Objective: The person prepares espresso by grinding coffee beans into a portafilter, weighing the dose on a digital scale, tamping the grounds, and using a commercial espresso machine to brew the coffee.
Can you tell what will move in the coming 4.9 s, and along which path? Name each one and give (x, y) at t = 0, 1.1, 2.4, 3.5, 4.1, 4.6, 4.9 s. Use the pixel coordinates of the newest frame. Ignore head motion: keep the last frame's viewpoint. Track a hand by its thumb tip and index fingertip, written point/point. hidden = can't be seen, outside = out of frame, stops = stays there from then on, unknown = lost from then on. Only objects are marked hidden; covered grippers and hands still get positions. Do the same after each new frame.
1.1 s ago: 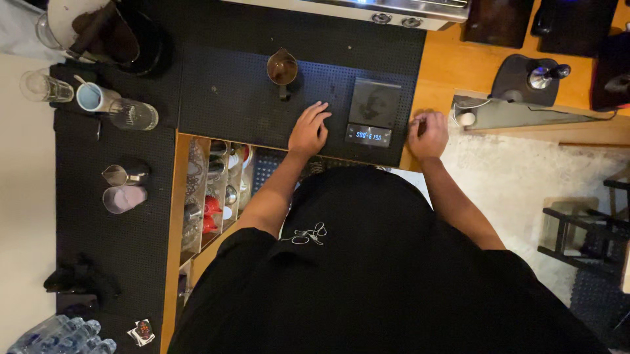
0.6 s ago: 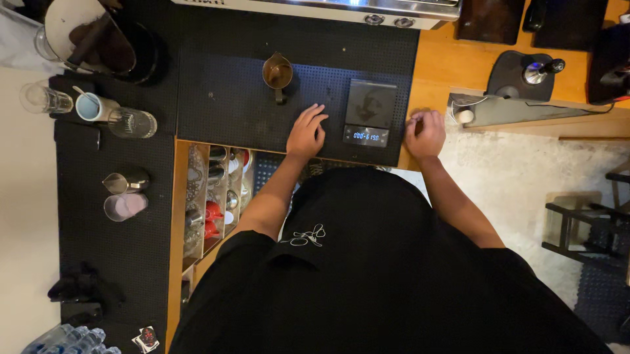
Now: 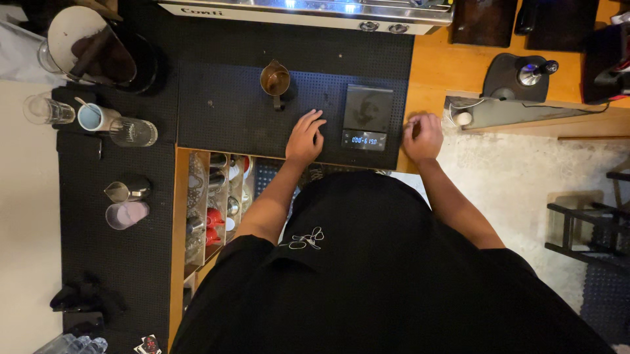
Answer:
small metal pitcher with coffee: (275, 80) (275, 80) (282, 9) (305, 100) (326, 97) stops
left hand: (318, 131)/(323, 122) (311, 121)/(293, 112) (303, 11)/outside (326, 109)/(298, 85) (420, 120)/(426, 114) (503, 111)/(509, 104) (498, 114)/(505, 105)
right hand: (411, 124)/(413, 123) (411, 124)/(414, 122) (408, 125)/(413, 123) (418, 125)/(422, 124) (568, 33)/(527, 37) (603, 4)/(567, 28) (608, 15)/(575, 34)

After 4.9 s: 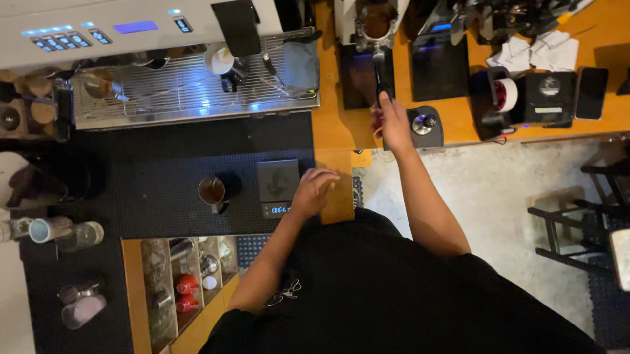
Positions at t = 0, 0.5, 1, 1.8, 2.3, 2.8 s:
left hand: (334, 185)/(337, 178) (346, 188)/(348, 178) (326, 196)/(329, 187) (164, 229)/(156, 222) (176, 188)/(181, 181) (185, 208)/(190, 204)
right hand: (385, 96)/(375, 109) (385, 108)/(380, 122) (377, 108)/(376, 123) (234, 182)/(236, 183) (226, 187)/(226, 188) (268, 179)/(264, 184)

